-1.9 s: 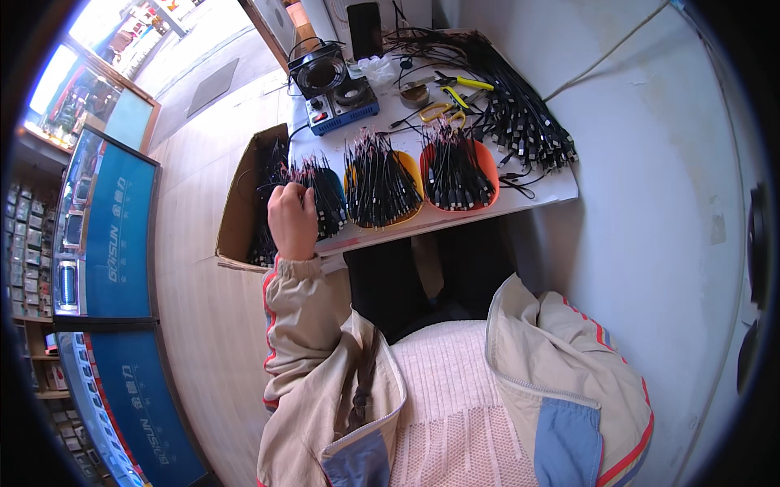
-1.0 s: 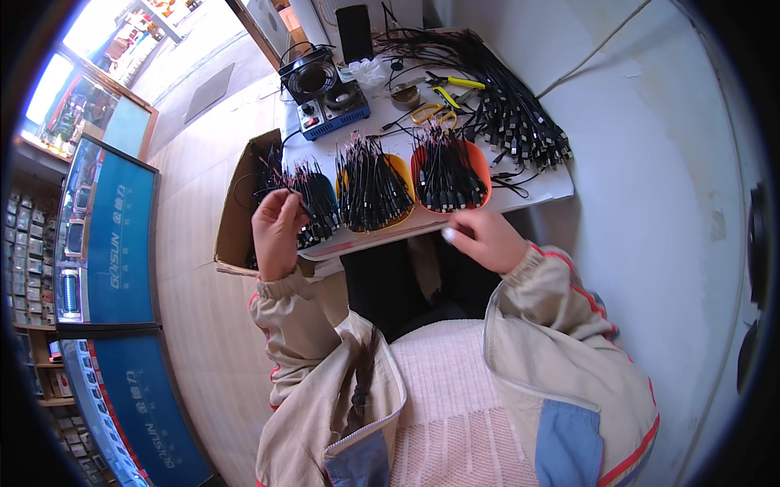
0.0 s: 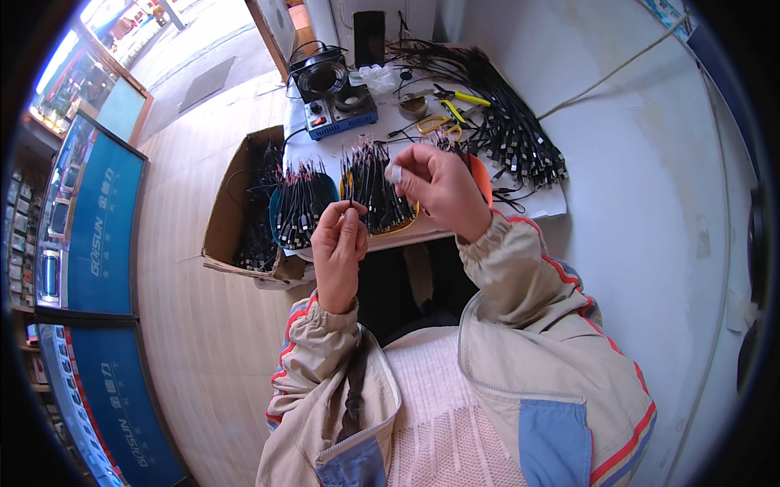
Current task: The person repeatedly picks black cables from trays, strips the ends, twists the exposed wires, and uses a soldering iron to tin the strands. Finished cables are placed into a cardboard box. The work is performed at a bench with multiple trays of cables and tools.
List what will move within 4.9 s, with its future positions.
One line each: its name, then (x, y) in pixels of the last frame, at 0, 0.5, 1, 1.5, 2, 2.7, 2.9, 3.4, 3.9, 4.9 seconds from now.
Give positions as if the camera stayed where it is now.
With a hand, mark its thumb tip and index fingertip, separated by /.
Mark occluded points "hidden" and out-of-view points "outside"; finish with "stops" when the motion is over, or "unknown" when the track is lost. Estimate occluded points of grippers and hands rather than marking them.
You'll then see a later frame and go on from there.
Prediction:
bunch of black cables with stripped ends: (350, 209) (419, 222) (427, 227) (437, 252) (448, 278) (458, 282) (459, 283) (443, 253) (437, 248) (452, 251)
left hand: (354, 211)/(363, 212) (415, 231)/(427, 225) (422, 233)/(432, 225) (434, 258)/(440, 250) (439, 282)/(445, 280) (451, 285)/(461, 278) (452, 287)/(462, 276) (443, 263)/(448, 256) (436, 254)/(443, 251) (449, 255)/(456, 246)
right hand: (391, 173)/(390, 170) (439, 199)/(429, 196) (441, 222)/(435, 210) (447, 246)/(451, 241) (463, 266)/(456, 258) (472, 269)/(462, 264) (474, 273)/(464, 270) (466, 220)/(460, 213) (469, 178)/(475, 181) (470, 262)/(469, 255)

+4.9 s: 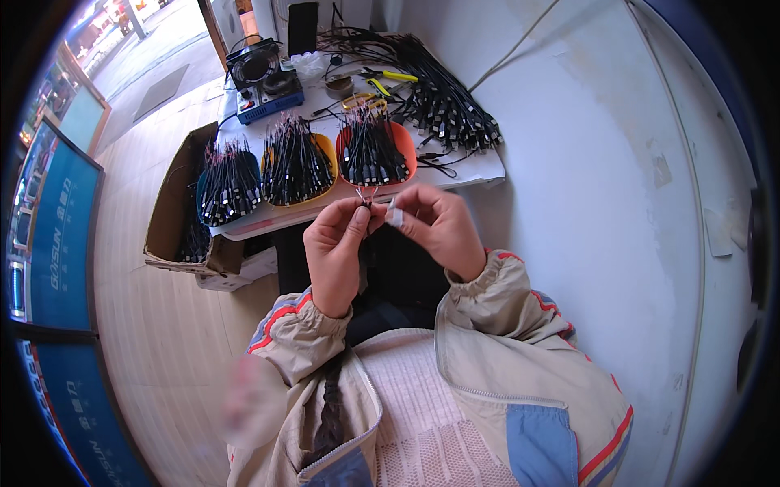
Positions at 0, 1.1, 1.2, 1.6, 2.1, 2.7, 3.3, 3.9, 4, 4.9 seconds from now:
bunch of black cables with stripped ends: (367, 206) (389, 224) (389, 222) (381, 217) (363, 158) (383, 226) (379, 223) (393, 247) (396, 249) (386, 252)
left hand: (363, 209)/(372, 201) (386, 228)/(396, 233) (386, 227)/(396, 232) (379, 222)/(390, 224) (364, 118)/(377, 123) (377, 231)/(391, 222) (376, 231)/(387, 223) (385, 249)/(401, 249) (388, 255)/(404, 252) (386, 258)/(395, 256)
right hand: (387, 216)/(388, 211) (437, 131)/(438, 132) (463, 102)/(468, 104) (460, 121)/(467, 120) (358, 285)/(362, 274) (407, 197)/(408, 185) (392, 227)/(392, 217) (408, 235)/(399, 229) (409, 235)/(399, 228) (393, 234)/(385, 225)

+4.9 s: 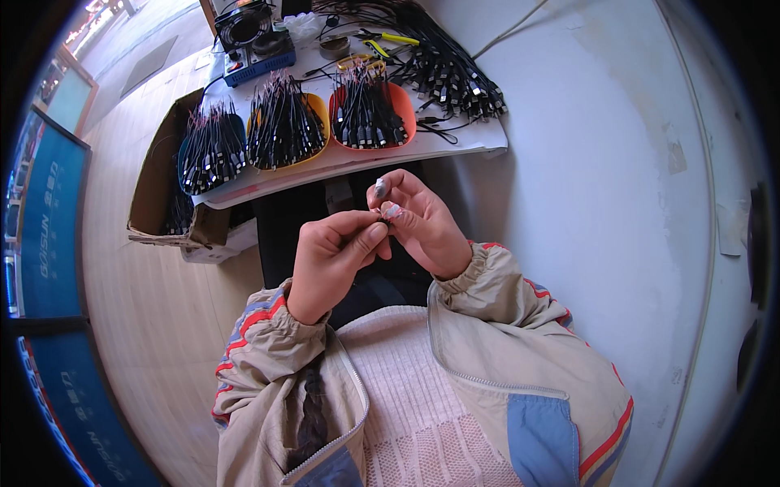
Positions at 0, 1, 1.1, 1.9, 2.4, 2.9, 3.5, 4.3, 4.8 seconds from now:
bunch of black cables with stripped ends: (381, 219) (362, 237) (365, 240) (374, 239) (375, 241) (380, 246) (381, 250) (378, 267) (369, 274)
left hand: (382, 227)/(392, 224) (356, 239)/(365, 250) (358, 240)/(366, 251) (362, 256)/(367, 238) (364, 254)/(370, 241) (369, 256)/(374, 244) (368, 262)/(375, 248) (370, 272)/(376, 271) (361, 277)/(370, 271)
right hand: (391, 200)/(381, 189) (385, 236)/(378, 206) (386, 247)/(375, 222) (385, 244)/(387, 240) (391, 249)/(394, 236) (395, 249)/(393, 244) (395, 252)/(390, 245) (394, 269)/(386, 259) (399, 276)/(388, 254)

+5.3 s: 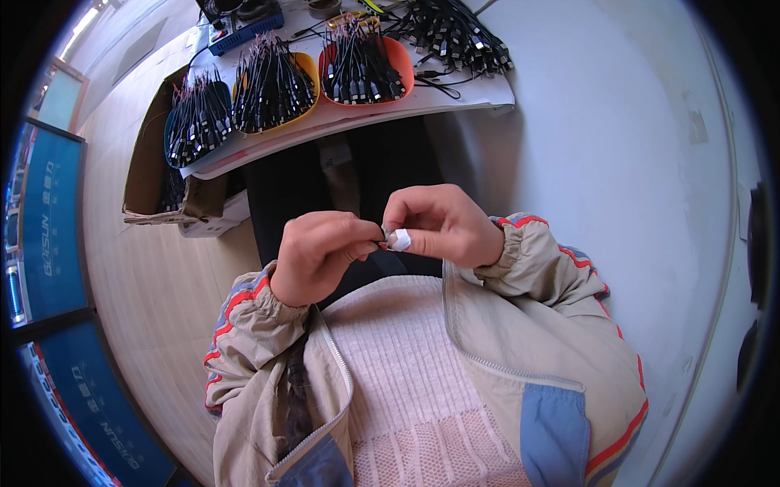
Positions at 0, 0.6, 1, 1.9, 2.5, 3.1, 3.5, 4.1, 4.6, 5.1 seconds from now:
bunch of black cables with stripped ends: (381, 243) (378, 241) (367, 237) (373, 244) (358, 158) outside (326, 7) (330, 8) (269, 4) (242, 21)
left hand: (371, 243)/(376, 235) (371, 240)/(377, 237) (355, 236)/(368, 233) (364, 247)/(373, 238) (342, 168)/(348, 148) outside (314, 11)/(316, 10) (318, 13)/(319, 12) (264, 4)/(266, 1) (237, 22)/(237, 19)
right hand: (395, 246)/(386, 241) (396, 243)/(397, 232) (393, 230)/(388, 216) (400, 244)/(395, 227) (378, 162)/(368, 130) (327, 246)/(315, 243) (329, 243)/(319, 240) (329, 243)/(323, 242) stops

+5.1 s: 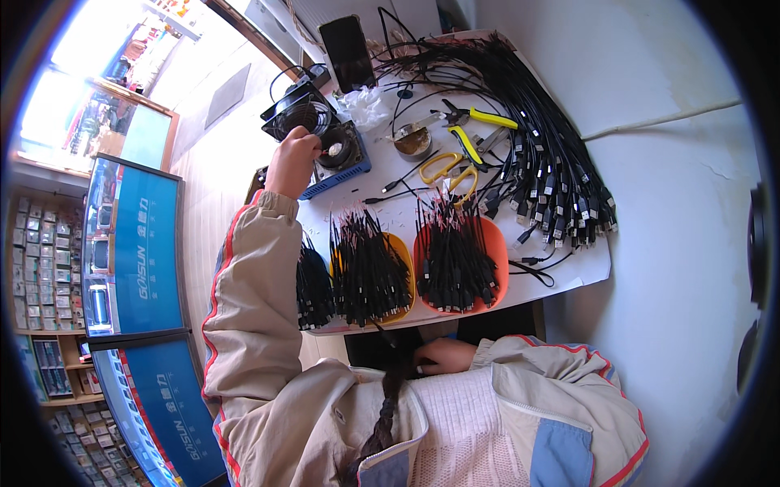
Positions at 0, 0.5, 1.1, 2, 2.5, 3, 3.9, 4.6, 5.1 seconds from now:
bunch of black cables with stripped ends: (323, 151) (330, 149) (264, 221) (194, 314) (210, 200) (179, 233) (282, 220) (280, 224) (168, 298)
left hand: (317, 152)/(317, 149) (322, 150)/(326, 146) (260, 210)/(261, 203) (162, 298)/(163, 288) (205, 195)/(210, 193) (162, 214)/(160, 206) (283, 224)/(283, 218) (279, 227)/(277, 222) (140, 296)/(152, 290)
right hand: (422, 371)/(418, 365) (423, 368)/(418, 365) (426, 360)/(425, 356) (418, 350)/(424, 332) (433, 343)/(439, 337) (437, 341)/(441, 332) (442, 340)/(433, 327) (443, 345)/(433, 331) (434, 339)/(432, 326)

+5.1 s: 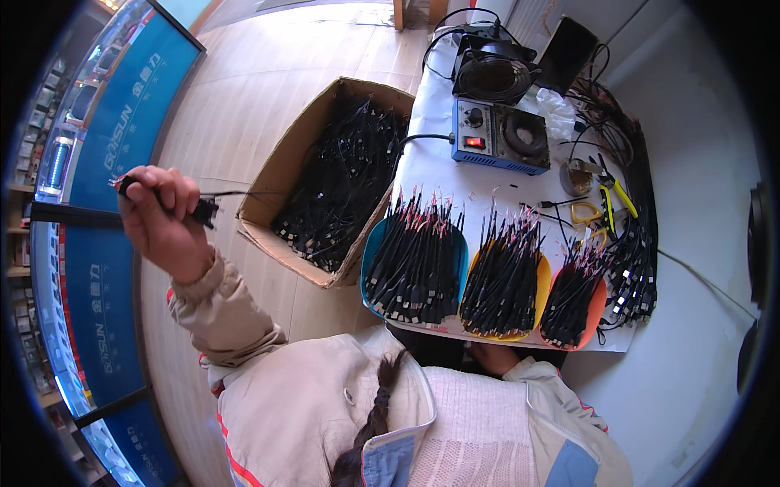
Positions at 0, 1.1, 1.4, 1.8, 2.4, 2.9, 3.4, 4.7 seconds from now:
bunch of black cables with stripped ends: (185, 206) (308, 109) hidden hidden hidden hidden hidden hidden
short black cable: hidden hidden (468, 371) (493, 406) (509, 387) (487, 405) (494, 404) (539, 404)
short black cable: hidden hidden hidden hidden hidden hidden (414, 201) (534, 402)
left hand: (131, 186)/(158, 180) (317, 116)/(306, 103) (394, 341)/(413, 327) (485, 412)/(494, 399) (468, 385)/(466, 373) (421, 203)/(400, 201) (423, 201)/(407, 197) (532, 409)/(534, 401)
right hand: (466, 347)/(464, 332) (469, 349)/(462, 337) (483, 399)/(478, 409) (499, 421)/(487, 429) (559, 368)/(550, 366) (504, 372)/(500, 373) (513, 372)/(508, 374) (556, 398)/(558, 389)

